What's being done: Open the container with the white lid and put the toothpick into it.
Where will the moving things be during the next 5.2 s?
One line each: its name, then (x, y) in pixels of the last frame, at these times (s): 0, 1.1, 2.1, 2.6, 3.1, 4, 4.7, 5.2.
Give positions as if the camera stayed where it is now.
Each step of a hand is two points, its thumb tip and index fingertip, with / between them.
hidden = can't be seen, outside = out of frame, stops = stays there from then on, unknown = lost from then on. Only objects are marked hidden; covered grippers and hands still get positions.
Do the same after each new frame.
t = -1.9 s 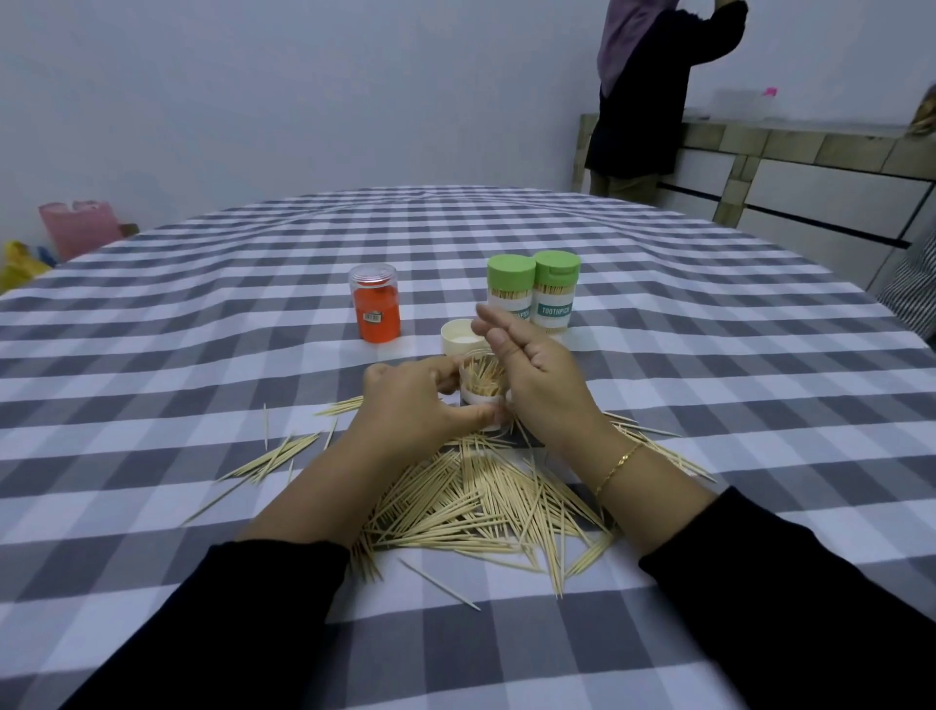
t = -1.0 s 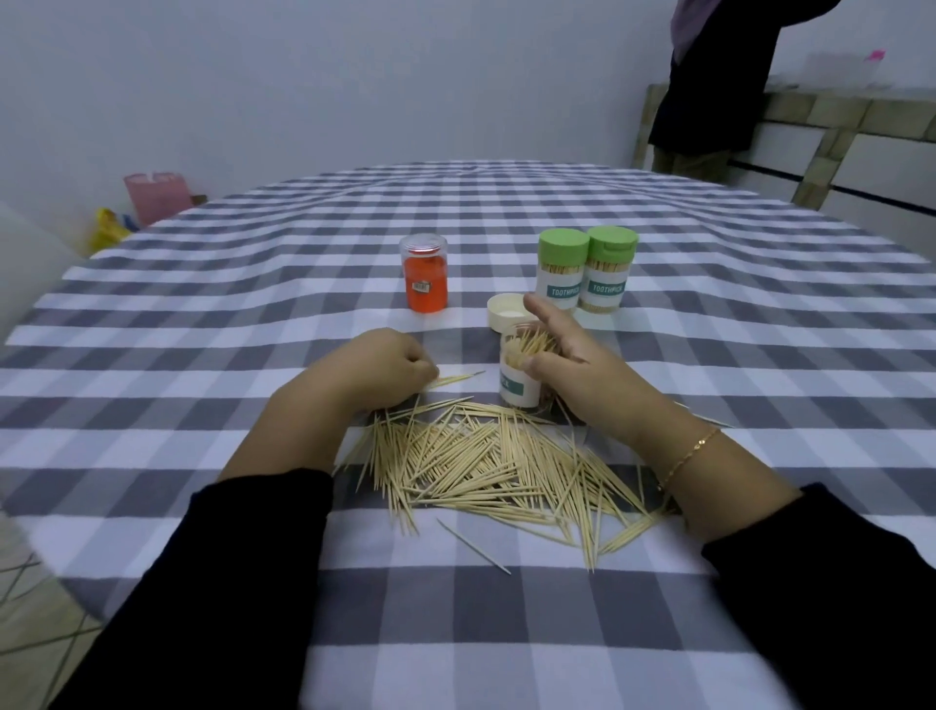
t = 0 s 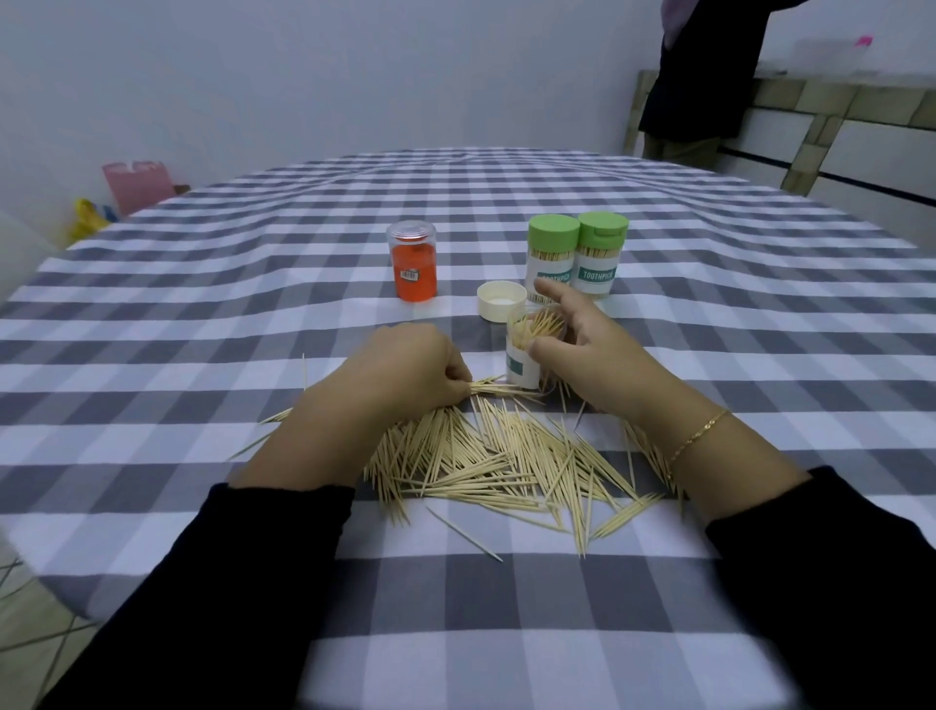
clear open toothpick container: (531, 350) (543, 341) (512, 355) stops
small bunch of toothpicks: (475, 388) (480, 358) (446, 280) (460, 240) (506, 276) hidden hidden hidden
left hand: (471, 377)/(475, 376) (471, 349)/(458, 364) (445, 272)/(465, 297) (452, 228)/(481, 237) (511, 280)/(531, 283) (496, 293)/(508, 305) (470, 428)/(418, 409) (440, 403)/(442, 389)
right hand: (525, 335)/(530, 269) (539, 306)/(562, 256) (499, 337)/(526, 273) (494, 340)/(517, 274) (502, 327)/(530, 259) (529, 293)/(508, 291) (481, 353)/(505, 278) (483, 352)/(506, 278)

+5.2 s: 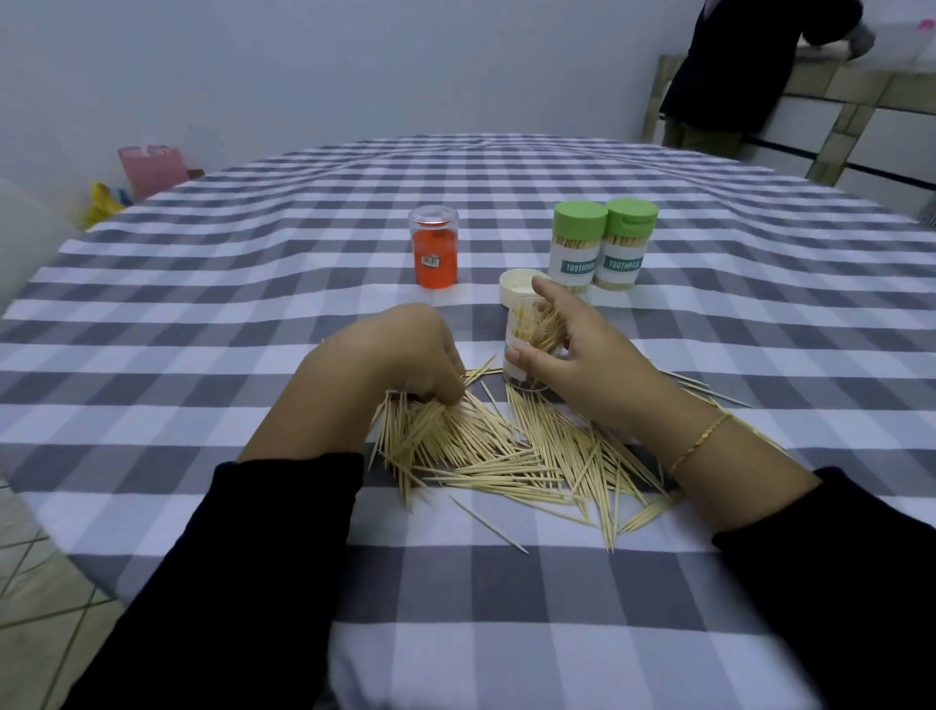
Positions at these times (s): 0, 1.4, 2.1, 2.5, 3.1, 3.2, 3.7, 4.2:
clear open toothpick container: (532, 343) (554, 345) stops
small bunch of toothpicks: (462, 384) (454, 365) (455, 350) (449, 284) (479, 200) (513, 201) (563, 255) (553, 287)
left hand: (461, 393)/(462, 379) (439, 368)/(421, 366) (427, 333)/(423, 349) (449, 281)/(448, 296) (488, 191)/(497, 188) (523, 195)/(525, 191) (573, 258)/(587, 247) (576, 282)/(577, 279)
right hand: (506, 341)/(531, 265) (523, 344)/(561, 255) (529, 345)/(566, 260) (528, 347)/(563, 259) (520, 352)/(563, 257) (518, 352)/(571, 254) (519, 352)/(580, 250) (518, 352)/(579, 246)

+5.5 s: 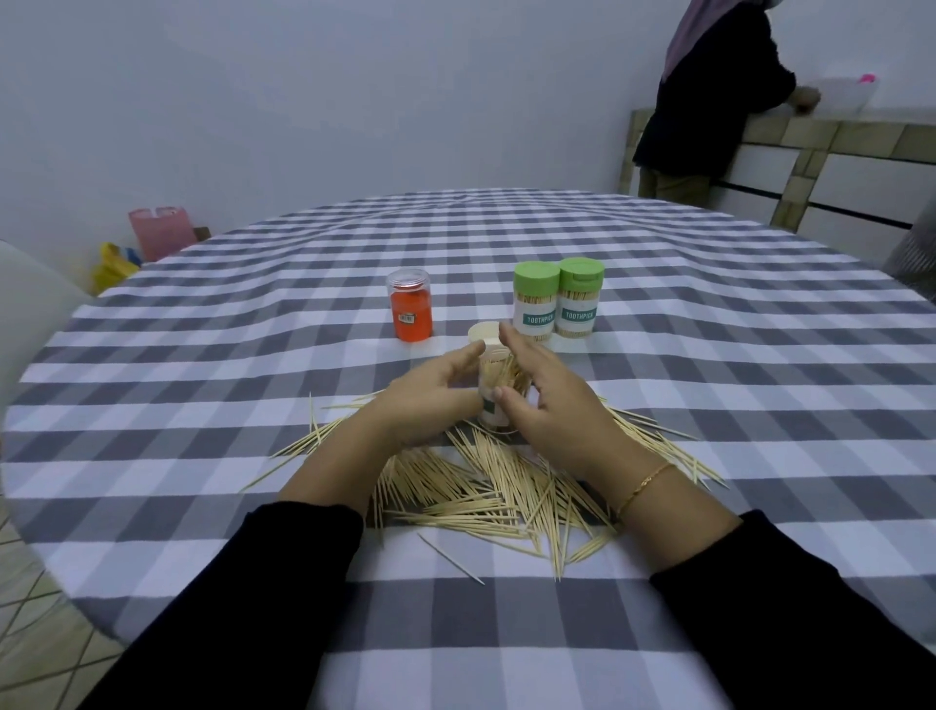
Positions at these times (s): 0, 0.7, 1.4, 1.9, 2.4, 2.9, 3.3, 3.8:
left hand: (495, 399)/(493, 338) (491, 398)/(496, 342) (514, 409)/(497, 333) stops
right hand: (494, 383)/(497, 314) (482, 387)/(491, 361) (611, 361)/(584, 359) (650, 418)/(650, 424) (638, 434)/(624, 425) (547, 388)/(587, 415) (571, 402)/(570, 382) (574, 389)/(571, 375)

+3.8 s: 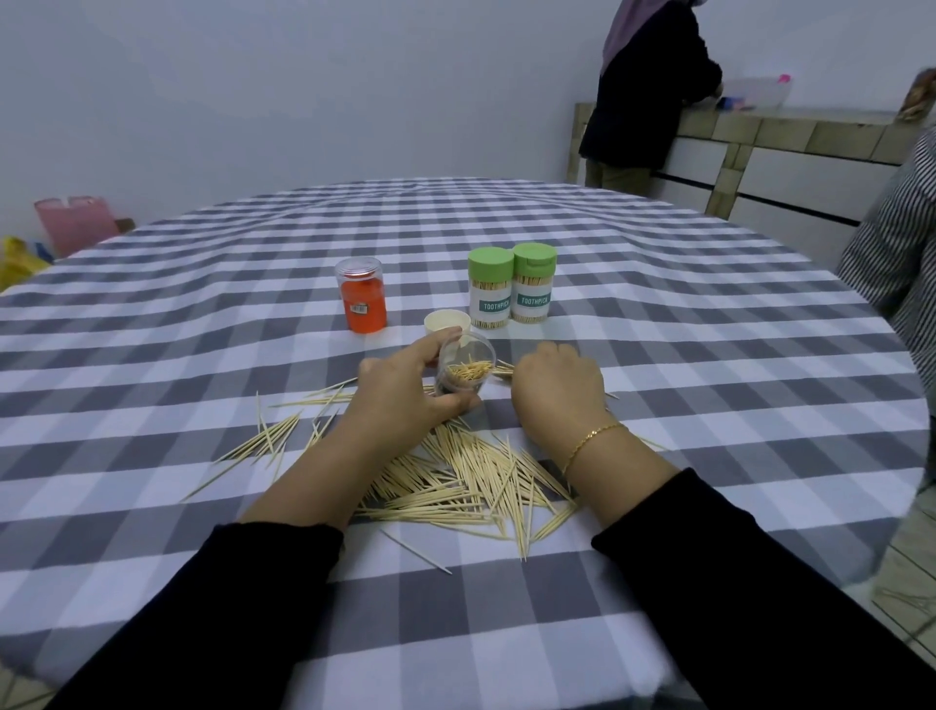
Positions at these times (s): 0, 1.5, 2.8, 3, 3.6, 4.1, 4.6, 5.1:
small bunch of toothpicks: (509, 372) (501, 303) (485, 364) hidden hidden hidden hidden hidden
small bunch of toothpicks: hidden hidden hidden hidden (541, 389) (536, 385) (519, 381) (528, 347)
left hand: (477, 396)/(453, 324) (497, 397)/(475, 336) (495, 397)/(476, 337) (496, 398)/(477, 339) (495, 392)/(462, 337) stops
right hand: (532, 374)/(529, 360) (498, 294)/(484, 293) (487, 314)/(470, 306) (509, 319)/(494, 309) (575, 372)/(559, 374) (535, 403)/(560, 398) (548, 385)/(541, 376) (550, 357)/(544, 364)

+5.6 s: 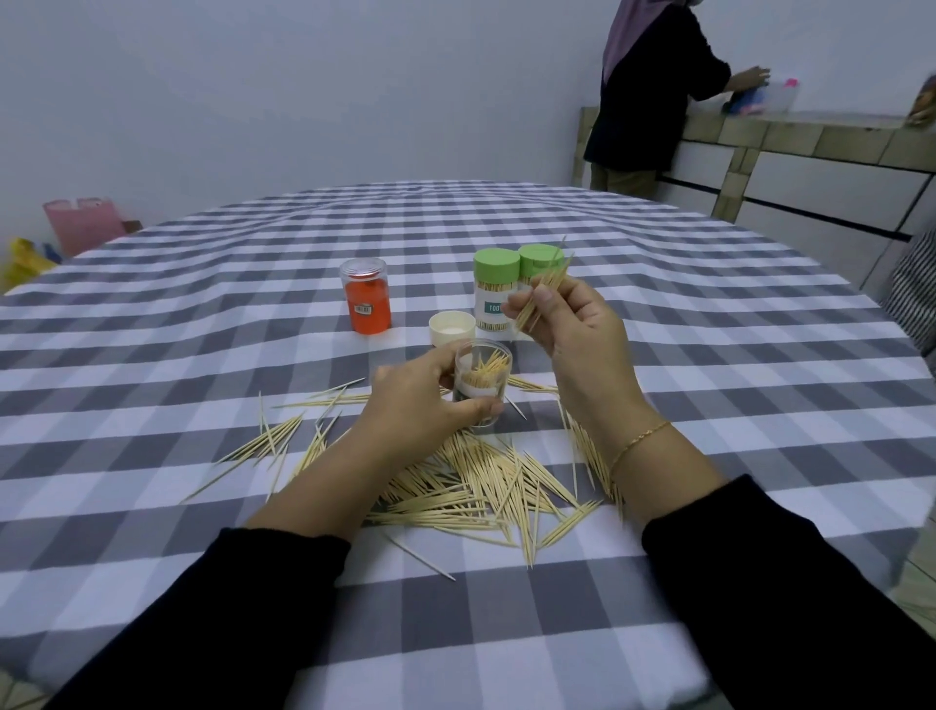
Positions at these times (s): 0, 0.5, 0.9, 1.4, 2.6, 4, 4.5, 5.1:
small bunch of toothpicks: (541, 293) (489, 335) (486, 362) hidden hidden hidden hidden hidden
small bunch of toothpicks: hidden hidden hidden hidden hidden (596, 447) (594, 444) (570, 421)
right hand: (539, 290)/(521, 288) (485, 324)/(470, 319) (489, 329)/(474, 316) (495, 351)/(459, 335) (498, 335)/(473, 340) (606, 438)/(617, 435) (589, 476)/(590, 424) (574, 425)/(589, 439)

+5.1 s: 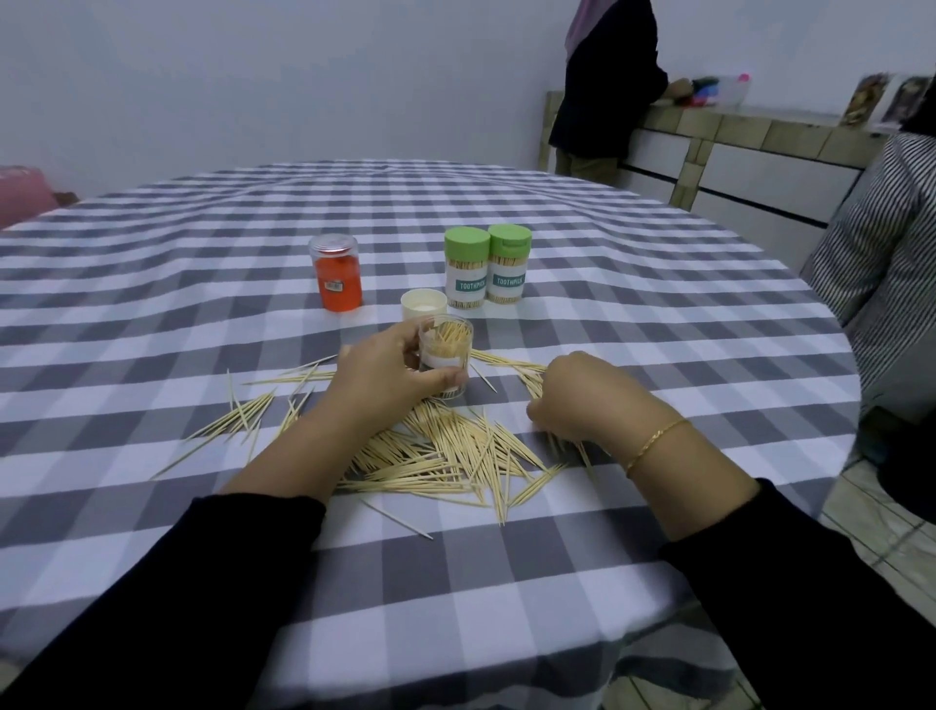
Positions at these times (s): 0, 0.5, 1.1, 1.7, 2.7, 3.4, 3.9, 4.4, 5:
small bunch of toothpicks: (538, 392) (512, 380) (509, 338) (490, 261) (448, 310) (454, 334) hidden hidden hidden
left hand: (468, 368)/(436, 315) (468, 370)/(441, 319) (466, 365)/(431, 311) (469, 364)/(442, 316) (467, 368)/(452, 326) (475, 373)/(455, 320) (472, 369)/(457, 331) (475, 372)/(457, 319) (471, 369)/(450, 323)
right hand: (542, 396)/(556, 409) (542, 390)/(533, 377) (534, 348)/(521, 343) (474, 266)/(463, 260) (439, 312)/(426, 304) (449, 270)/(435, 300) (446, 283)/(423, 300) (452, 315)/(442, 304) (548, 359)/(561, 364)

